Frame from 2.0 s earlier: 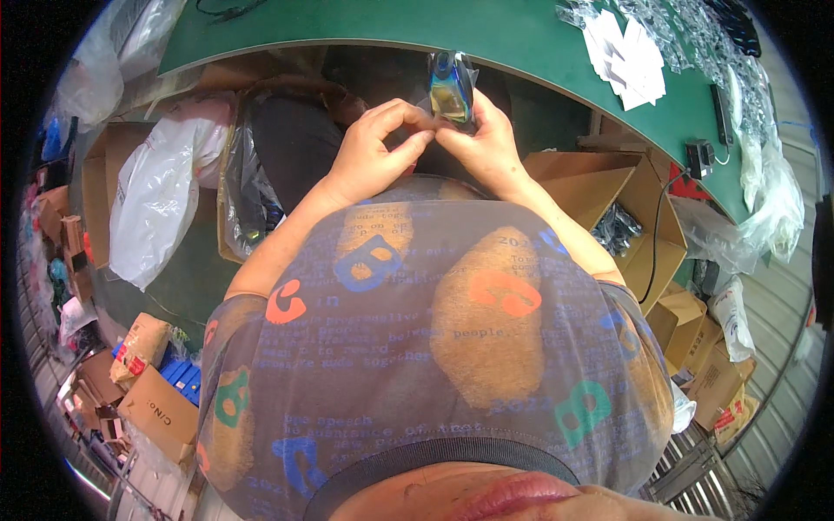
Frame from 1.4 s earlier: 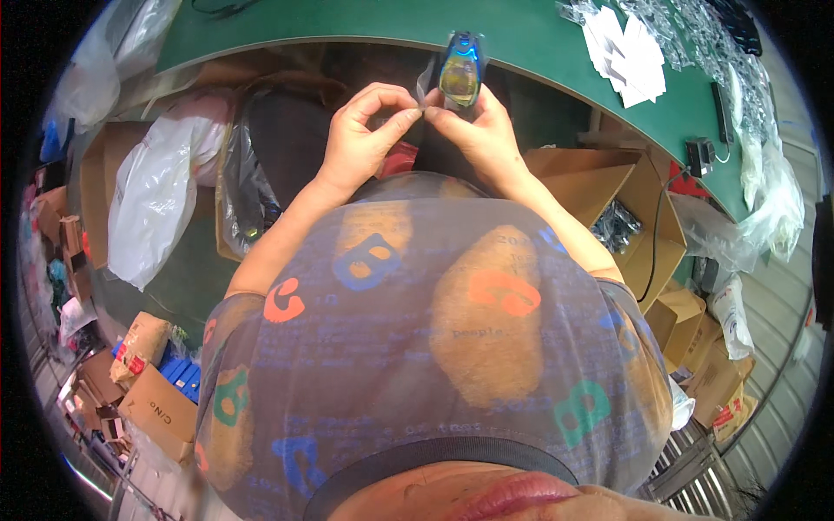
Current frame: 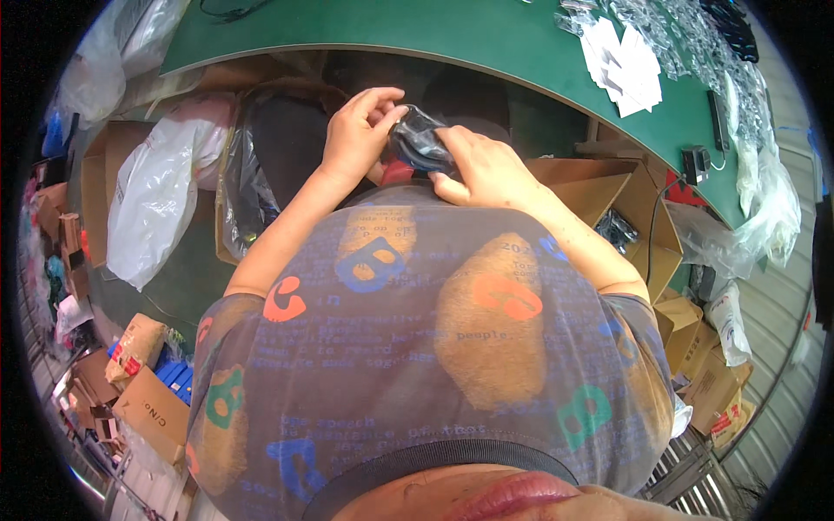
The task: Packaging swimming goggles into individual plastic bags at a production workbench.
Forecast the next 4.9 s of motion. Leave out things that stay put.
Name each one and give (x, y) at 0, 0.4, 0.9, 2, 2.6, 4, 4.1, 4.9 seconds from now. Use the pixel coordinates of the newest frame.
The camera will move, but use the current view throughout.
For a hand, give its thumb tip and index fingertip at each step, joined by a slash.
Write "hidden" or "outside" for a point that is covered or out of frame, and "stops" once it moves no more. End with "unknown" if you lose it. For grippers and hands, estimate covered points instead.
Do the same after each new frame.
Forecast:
black swimming goggles with mirrored lenses: (425, 143) (428, 131) (403, 102) (407, 138) (411, 130) (421, 138) (418, 127) (428, 175)
clear plastic bag: (409, 128) (364, 90) (376, 80) (394, 122) (396, 115) (421, 138) (420, 128) (427, 173)
left hand: (400, 109)/(398, 100) (397, 122)/(397, 117) (396, 137)/(394, 132) (389, 109)/(410, 122) (396, 140)/(397, 133) (423, 154)/(408, 150) (419, 154)/(406, 152) (417, 143)/(407, 126)
right hand: (437, 173)/(444, 137) (429, 132)/(430, 148) (411, 121)/(408, 118) (420, 163)/(409, 130) (425, 152)/(422, 133) (446, 147)/(447, 140) (448, 145)/(448, 137) (443, 135)/(421, 163)

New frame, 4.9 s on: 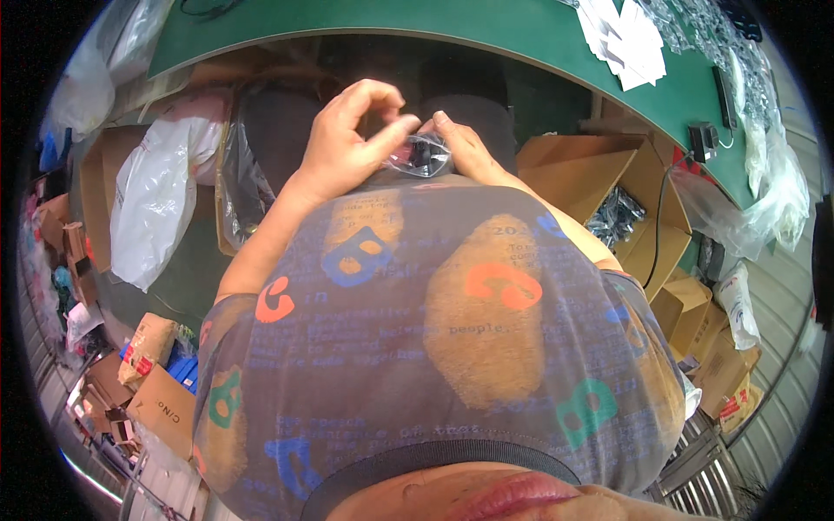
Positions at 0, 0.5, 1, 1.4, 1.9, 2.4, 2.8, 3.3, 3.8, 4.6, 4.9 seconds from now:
black swimming goggles with mirrored lenses: (424, 155) (429, 149) (429, 146) (445, 148) (464, 152) stops
clear plastic bag: (422, 154) (434, 146) (436, 142) (458, 141) (473, 136) (479, 135) (478, 130) stops
left hand: (408, 123)/(396, 106) (444, 168)/(444, 140) (434, 176)/(441, 136) (451, 150)/(458, 145) (471, 127)/(473, 125) (471, 141)/(464, 137) (471, 127)/(455, 117) (469, 141)/(479, 92) (469, 126)/(473, 108) stops
right hand: (437, 114)/(417, 143) (447, 105)/(422, 130) (450, 105)/(425, 127) (457, 107)/(435, 130) (511, 121)/(488, 117) (506, 119)/(498, 122) (512, 121)/(502, 121) (512, 120)/(503, 122) (517, 130)/(513, 124) (509, 130)/(508, 128) (504, 131)/(505, 127)

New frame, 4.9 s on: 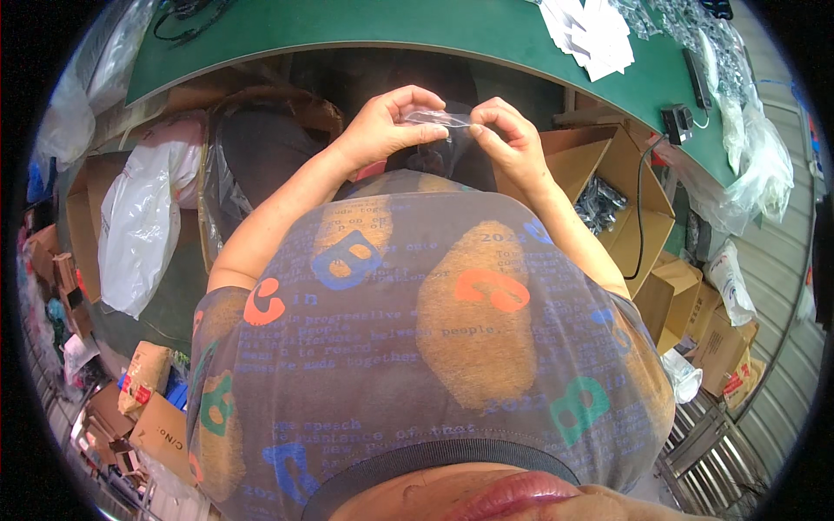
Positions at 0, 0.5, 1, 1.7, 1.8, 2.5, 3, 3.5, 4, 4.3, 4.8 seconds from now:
clear plastic bag: (440, 133) (436, 136) (443, 153) (451, 145) (451, 146) (454, 142) (450, 145) (449, 137) (447, 138) stops
left hand: (440, 134)/(441, 111) (441, 135)/(443, 110) (436, 146)/(440, 140) (447, 139)/(448, 137) (443, 139)/(444, 136) (442, 140)/(442, 139) (440, 135)/(443, 130) (446, 146)/(451, 129) (442, 147)/(449, 131) (445, 145)/(448, 122) (450, 146)/(449, 112)
right hand: (472, 133)/(473, 129) (462, 130)/(463, 131) (455, 146)/(459, 142) (463, 140)/(459, 143) (463, 138)/(459, 141) (470, 135)/(469, 132) (466, 139)/(466, 135) (467, 134)/(466, 132) (467, 138)/(465, 131) stops

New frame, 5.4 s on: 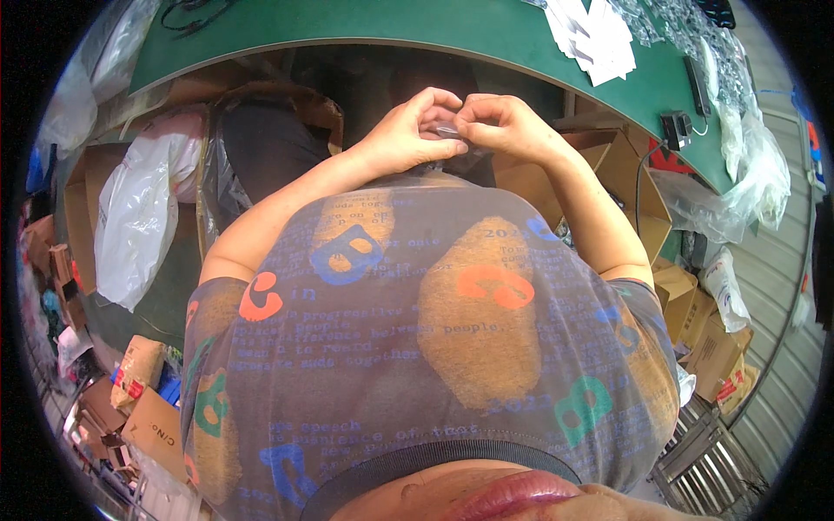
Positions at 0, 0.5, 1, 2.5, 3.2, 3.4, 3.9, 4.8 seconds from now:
black swimming goggles with mirrored lenses: (456, 163) (458, 164) (454, 151) (443, 160) (446, 155) (445, 160) (562, 173) hidden
clear plastic bag: (448, 134) (447, 133) (451, 131) (445, 147) (441, 143) (442, 151) (571, 166) hidden
left hand: (462, 150)/(457, 108) (463, 150)/(457, 91) (452, 136)/(446, 90) (430, 142)/(429, 138) (414, 149)/(406, 141) (420, 157)/(413, 148) (435, 63)/(431, 64) unknown
right hand: (464, 134)/(463, 135) (454, 136)/(459, 136) (459, 109)/(457, 106) (463, 153)/(450, 130) (461, 152)/(466, 142) (469, 168)/(475, 162) (629, 191)/(633, 193) (717, 226)/(715, 223)

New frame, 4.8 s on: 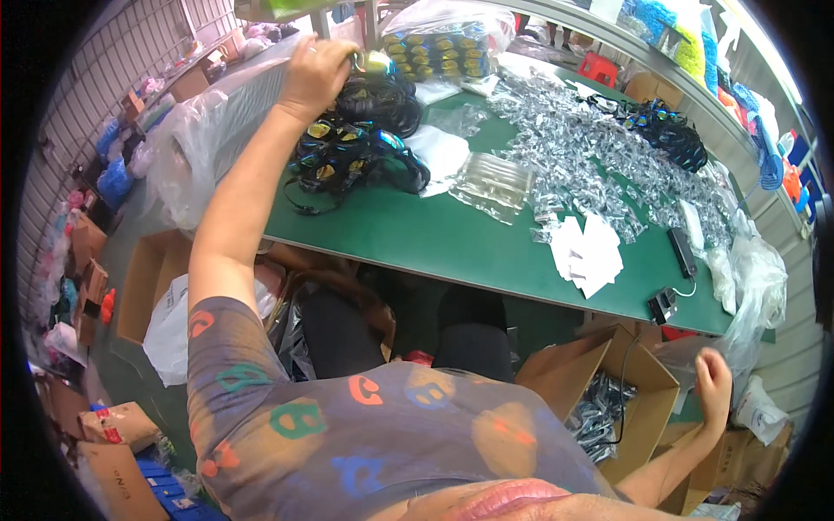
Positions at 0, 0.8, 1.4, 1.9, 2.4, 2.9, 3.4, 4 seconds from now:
black swimming goggles with mirrored lenses: (374, 63) (434, 253) (416, 318) (411, 305) (416, 283) (425, 304) (407, 296) (448, 308)
clear protective lens film: hidden hidden (493, 186) (498, 185) (416, 278) (426, 295) (408, 293) (448, 300)
left hand: (349, 60)/(356, 52) (428, 272)/(437, 270) (424, 316)/(436, 317) (419, 301)/(432, 301) (400, 271)/(430, 271) (429, 303)/(444, 291) (401, 299)/(397, 289) (443, 296)/(462, 303)
right hand: (699, 360)/(699, 359) (480, 263)/(470, 253) (502, 202)/(512, 198) (514, 200)/(510, 186) (431, 298)/(432, 260) (444, 294)/(442, 247) (517, 249)/(519, 233) (460, 335)/(452, 322)

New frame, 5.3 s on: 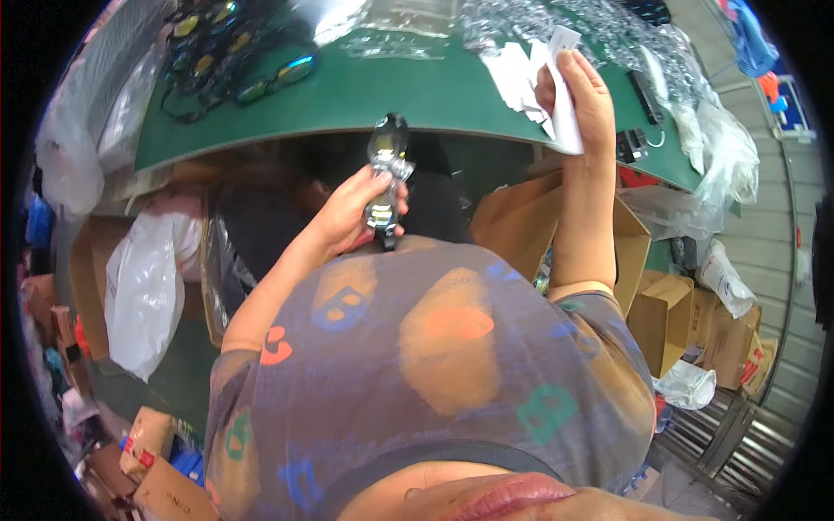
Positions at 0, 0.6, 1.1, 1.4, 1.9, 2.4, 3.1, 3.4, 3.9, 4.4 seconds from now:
black swimming goggles with mirrored lenses: (386, 177) (394, 190) (393, 178) (394, 178) (393, 178) (390, 182) (354, 159) (341, 151) (371, 149) (376, 153)
small clear accessory packet: (395, 169) (391, 203) hidden hidden hidden hidden hidden hidden hidden hidden
white paper insert: (564, 94) (398, 161) (394, 156) (394, 160) (395, 162) (393, 159) (351, 135) (335, 132) (357, 140) (365, 152)
white paper insert: hidden (599, 138) (599, 138) (592, 121) (573, 146) (558, 117) (512, 42) stops
left hand: (385, 176)/(401, 174) (391, 176)/(412, 169) (398, 172)/(406, 165) (395, 176)/(406, 170) (396, 173)/(407, 168) (394, 175)/(409, 164) (348, 147)/(373, 130) (337, 143)/(359, 129) (353, 139)/(388, 136) (368, 148)/(385, 143)
right hand: (564, 59)/(547, 59) (397, 135)/(398, 124) (447, 115)/(446, 105) (577, 125)/(600, 130) (585, 164)/(587, 146) (520, 51)/(534, 24) (421, 145)/(404, 154) (439, 122)/(402, 70) (359, 75)/(361, 33) (352, 83)/(352, 48)

